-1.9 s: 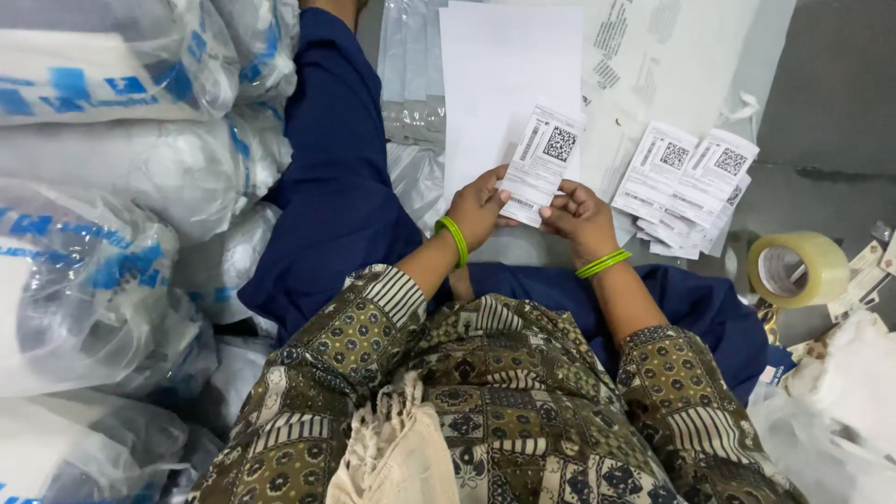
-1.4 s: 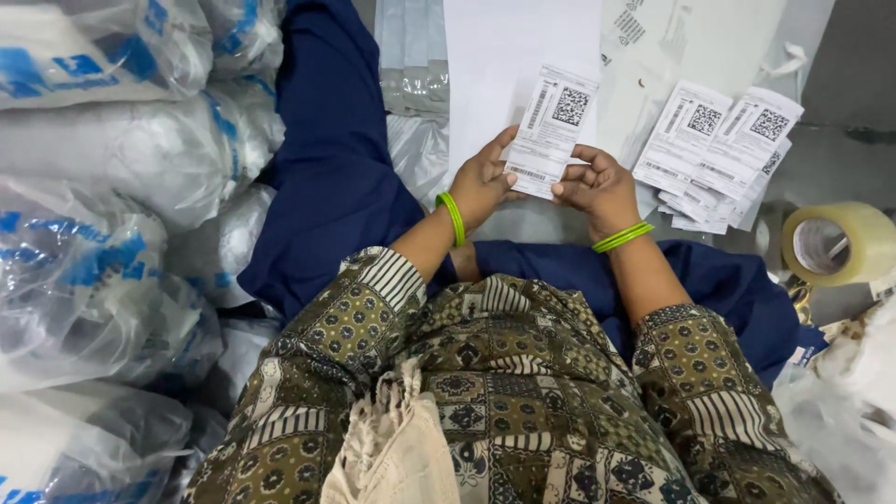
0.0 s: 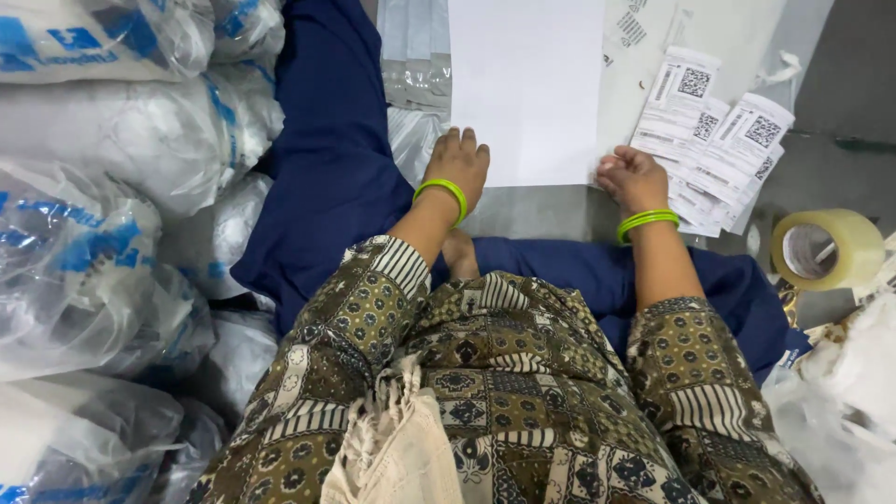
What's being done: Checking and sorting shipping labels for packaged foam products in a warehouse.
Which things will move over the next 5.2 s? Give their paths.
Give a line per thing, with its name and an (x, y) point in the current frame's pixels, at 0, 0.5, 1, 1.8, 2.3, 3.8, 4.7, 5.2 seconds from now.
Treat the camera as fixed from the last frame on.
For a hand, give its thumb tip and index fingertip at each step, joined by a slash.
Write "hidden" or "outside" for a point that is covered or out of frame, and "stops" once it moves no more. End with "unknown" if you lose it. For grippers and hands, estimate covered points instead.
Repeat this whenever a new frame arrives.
white shipping label sheet: (525, 87) (536, 77) (535, 70) (607, 45) (545, 163) (533, 121) (468, 164) (462, 154)
left hand: (474, 167)/(477, 148) (479, 161)/(475, 146) (505, 180)/(484, 140) (469, 164)/(476, 134) (454, 173)/(445, 157) (513, 234)/(525, 173) (446, 198)/(443, 198) (461, 183)/(458, 185)
right hand: (607, 168)/(615, 148) (615, 155)/(616, 143) (607, 153)/(607, 142) (596, 143)/(594, 144) (560, 176)/(570, 160) (576, 149)/(603, 131) (483, 236)/(482, 200) (566, 206)/(578, 174)

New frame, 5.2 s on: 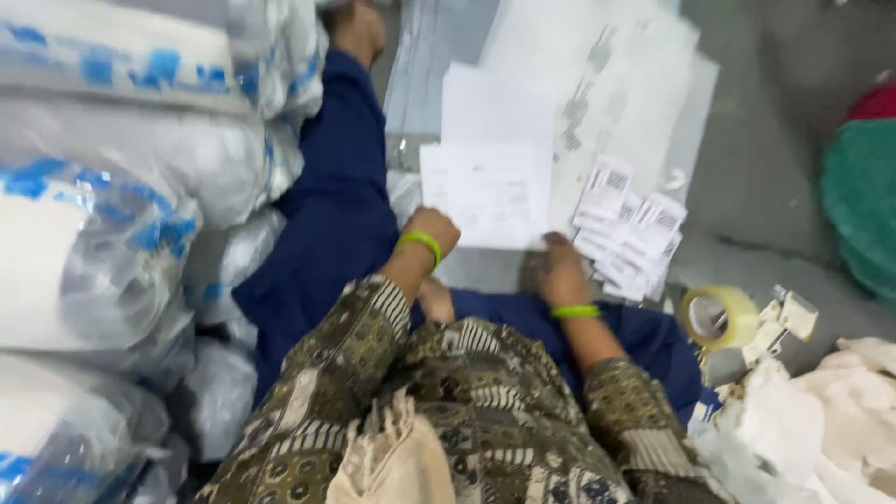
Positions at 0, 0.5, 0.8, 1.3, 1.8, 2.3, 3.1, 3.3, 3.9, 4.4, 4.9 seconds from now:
white shipping label sheet: (479, 193) (475, 198) (474, 194) (488, 209) (500, 207) (497, 207) (487, 218) (492, 219) (479, 216) (486, 190) (481, 206)
left hand: (446, 234)/(441, 236) (437, 229)/(434, 226) (451, 248)/(450, 246) (447, 243)/(458, 235) (460, 222)/(449, 196) (461, 227)/(447, 185) (464, 309)/(461, 255) (460, 299)/(449, 246) (447, 244)/(446, 242) (465, 206)/(466, 206) (464, 227)/(466, 225)
right hand: (537, 262)/(548, 237) (503, 264)/(510, 242) (489, 266)/(496, 238) (522, 248)/(519, 238) (529, 243)/(540, 250) (523, 247)/(539, 252) (509, 257)/(523, 266) (516, 255)/(529, 245) (510, 281)/(506, 270) (490, 283)/(493, 271) (504, 250)/(509, 224)

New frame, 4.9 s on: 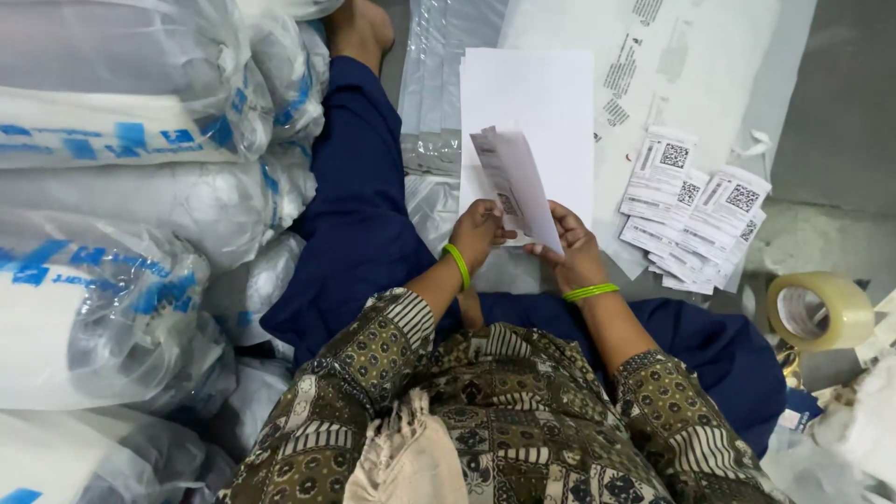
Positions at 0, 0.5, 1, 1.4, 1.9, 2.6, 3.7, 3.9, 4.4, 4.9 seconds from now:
white shipping label sheet: (515, 189) (529, 201) (532, 203) (527, 192) (524, 209) (524, 216) (531, 187) (537, 183) (569, 194) (551, 212)
left hand: (499, 213)/(502, 210) (494, 208)/(461, 170) (485, 219)/(494, 209) (493, 203)/(479, 174) (491, 210)/(485, 194) (487, 230)/(485, 220) (491, 204)/(490, 187) (493, 202)/(494, 186) (515, 231)/(517, 220) (493, 245)/(487, 232)
right hand: (541, 236)/(546, 206) (566, 212)/(566, 201) (577, 232)/(567, 220) (569, 208)/(580, 215) (562, 216)/(573, 224) (510, 273)/(509, 234) (558, 247)/(560, 225) (560, 239)/(563, 232) (525, 240)/(525, 229) (530, 247)/(531, 229)

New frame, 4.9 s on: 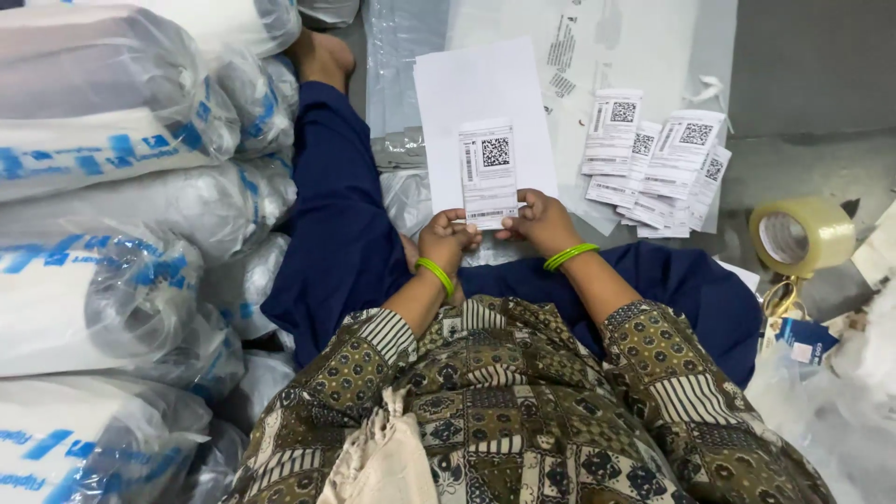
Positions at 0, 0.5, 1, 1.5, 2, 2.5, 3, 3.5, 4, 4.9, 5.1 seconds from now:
white shipping label sheet: (489, 174) (611, 132) (650, 125) stops
white shipping label sheet: (482, 104) (482, 104) (482, 104) (482, 104) (503, 99) (508, 172) (510, 127) (515, 128) (521, 126) (515, 130) (514, 135)
left hand: (474, 227)/(467, 215) (468, 239)/(470, 225) (496, 220)/(498, 189) (502, 212)/(499, 184) (502, 208)/(501, 166) (457, 206)/(454, 199) (502, 235)/(507, 186) (519, 230)/(519, 175) (515, 233)/(518, 178) (487, 225)/(466, 166) (468, 199)/(469, 177)
right hand: (505, 222)/(506, 204) (644, 168)/(668, 158) (597, 189)/(600, 173) (594, 176)/(593, 169) (582, 163)/(589, 143) (550, 191)/(552, 172) (566, 184)/(575, 174) (575, 166)/(600, 154) (571, 169)/(597, 157) (564, 167)/(585, 143) (480, 229)/(484, 186)

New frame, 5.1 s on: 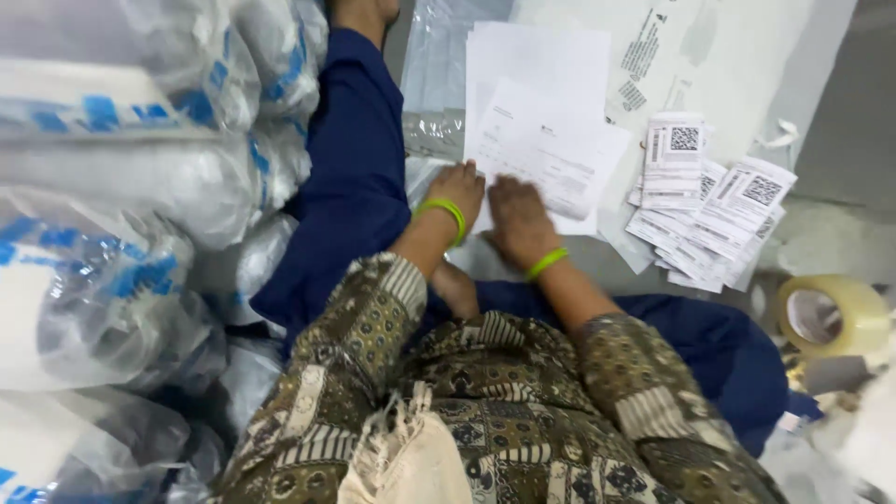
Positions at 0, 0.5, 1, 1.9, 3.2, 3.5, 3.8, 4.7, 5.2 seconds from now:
white shipping label sheet: (546, 151) (530, 160) (493, 184) (525, 182) (510, 180) (526, 190) (530, 186) (517, 211) (516, 217)
left hand: (473, 200)/(476, 176) (470, 189)/(468, 186) (521, 252)/(515, 241) (498, 230)/(478, 190) (489, 229)/(487, 226) (507, 224)/(512, 206) (489, 221)/(482, 202) (476, 232)/(468, 225) (476, 236)/(457, 196)
right hand: (482, 235)/(494, 191) (544, 274)/(574, 238) (537, 236)/(529, 220) (569, 213)/(585, 190) (579, 241)/(588, 217) (522, 250)/(510, 249) (536, 222)/(534, 220) (554, 227)/(566, 232) (552, 226)/(568, 229)

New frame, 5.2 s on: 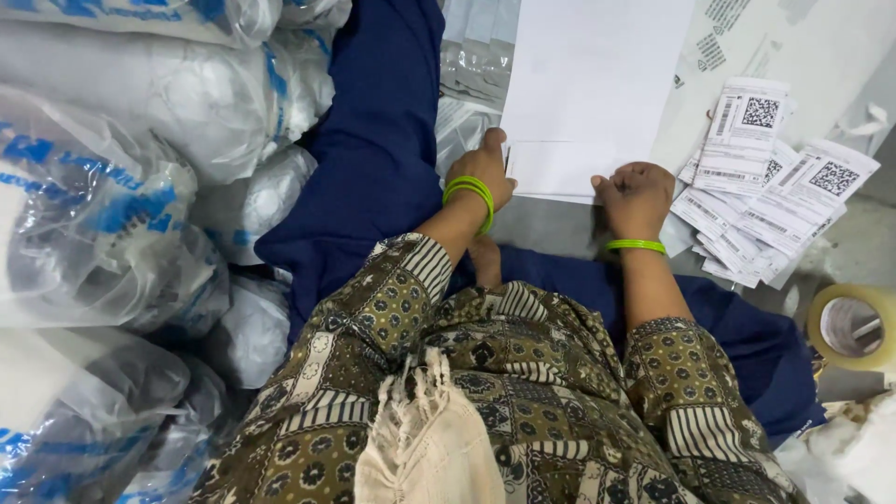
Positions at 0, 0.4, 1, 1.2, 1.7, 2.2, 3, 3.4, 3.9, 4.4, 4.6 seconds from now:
white shipping label sheet: (557, 168) (555, 170) (549, 174) (546, 167) (550, 162) (556, 133) (598, 115) (606, 113) (656, 111) (812, 109) (812, 109)
left hand: (512, 183)/(497, 136) (507, 177)/(514, 147) (496, 190)/(505, 176) (501, 195)/(503, 175) (513, 186)/(524, 164) (512, 159)/(521, 134) (544, 160)/(554, 133) (546, 159)/(558, 131) (547, 154)/(558, 123) (525, 166)/(536, 143) (522, 165)/(527, 151)
right hand: (596, 183)/(613, 189) (591, 184)/(611, 181) (532, 228)/(526, 205) (581, 219)/(582, 202) (594, 216)/(604, 182) (586, 190)/(602, 170) (619, 168)/(611, 160) (618, 173)/(612, 157) (674, 167)/(680, 154) (648, 175)/(667, 155) (651, 174)/(658, 157)

